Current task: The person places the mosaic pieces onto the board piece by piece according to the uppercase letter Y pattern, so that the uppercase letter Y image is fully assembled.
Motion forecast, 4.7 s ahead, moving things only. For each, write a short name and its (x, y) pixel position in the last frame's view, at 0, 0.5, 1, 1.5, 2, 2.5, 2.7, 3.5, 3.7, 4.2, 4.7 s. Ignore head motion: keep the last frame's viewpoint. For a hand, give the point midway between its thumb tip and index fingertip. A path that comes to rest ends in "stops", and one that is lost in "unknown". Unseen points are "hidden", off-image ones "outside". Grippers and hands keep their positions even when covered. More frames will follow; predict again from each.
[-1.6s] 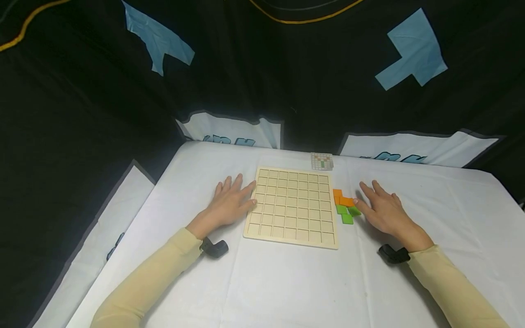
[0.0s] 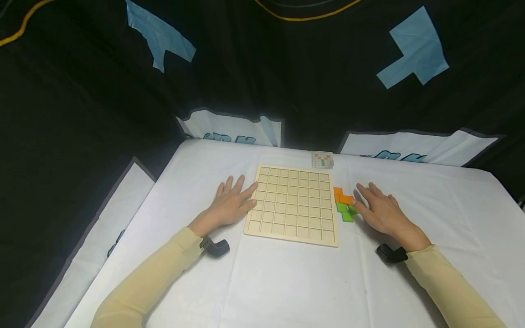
right hand: (347, 193) (346, 196) (345, 198) (344, 202) (346, 205) (346, 208) (347, 209) (351, 213) stops

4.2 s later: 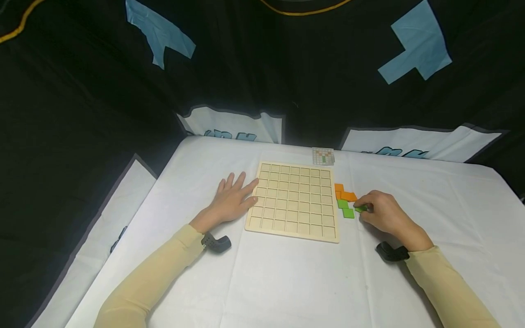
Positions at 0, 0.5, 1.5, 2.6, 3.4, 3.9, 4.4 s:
green square mosaic tile: (360, 209) (360, 209) (335, 200) (296, 210) (291, 214) stops
right hand: (350, 210) (352, 211) (328, 200) (289, 210) (284, 215) stops

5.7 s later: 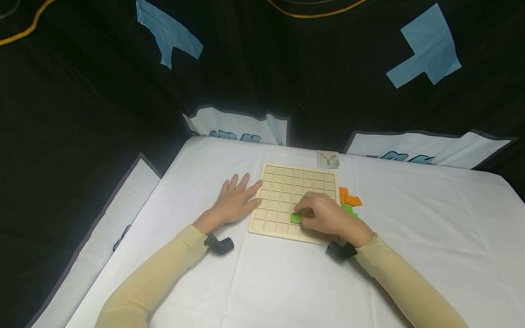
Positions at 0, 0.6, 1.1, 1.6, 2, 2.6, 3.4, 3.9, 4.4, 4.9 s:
right hand: (293, 215) (324, 210) (340, 213) (345, 214) (344, 216) (342, 219) (341, 220) stops

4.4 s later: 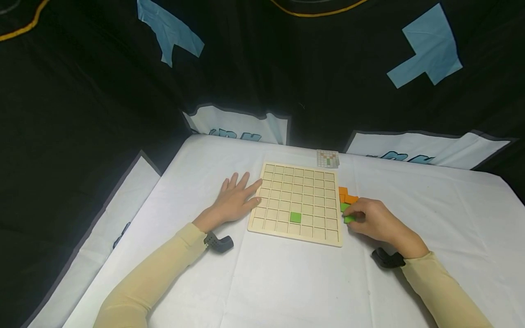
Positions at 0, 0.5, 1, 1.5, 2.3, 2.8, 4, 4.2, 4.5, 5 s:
green square mosaic tile: (349, 219) (346, 219) (339, 218) (325, 212) (307, 207) (298, 207) stops
right hand: (340, 220) (337, 220) (330, 218) (317, 213) (299, 208) (291, 206) stops

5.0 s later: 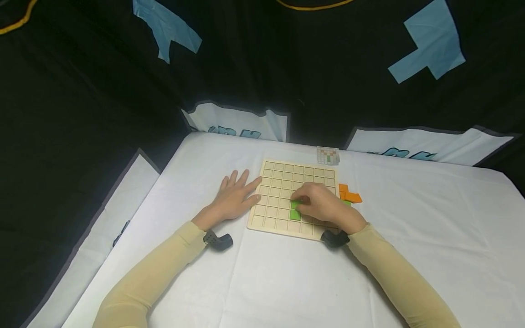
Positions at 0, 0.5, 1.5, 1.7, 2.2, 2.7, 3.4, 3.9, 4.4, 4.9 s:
green square mosaic tile: (348, 204) (348, 204) (348, 204) (343, 204) (343, 206) (344, 208) (344, 209) (341, 205) (329, 200) (315, 196)
right hand: (288, 202) (310, 199) (336, 203) (336, 203) (335, 205) (335, 208) (335, 209) (332, 205) (320, 200) (307, 196)

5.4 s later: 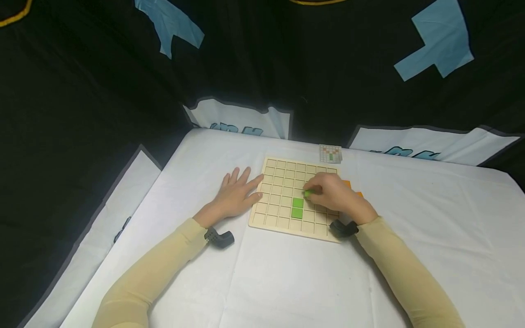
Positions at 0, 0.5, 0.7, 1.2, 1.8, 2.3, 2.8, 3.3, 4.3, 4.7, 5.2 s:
right hand: (301, 193) (293, 193) (290, 192) (290, 191) (290, 191) (290, 191) (290, 191) (291, 189) (331, 186) (344, 189) (349, 191)

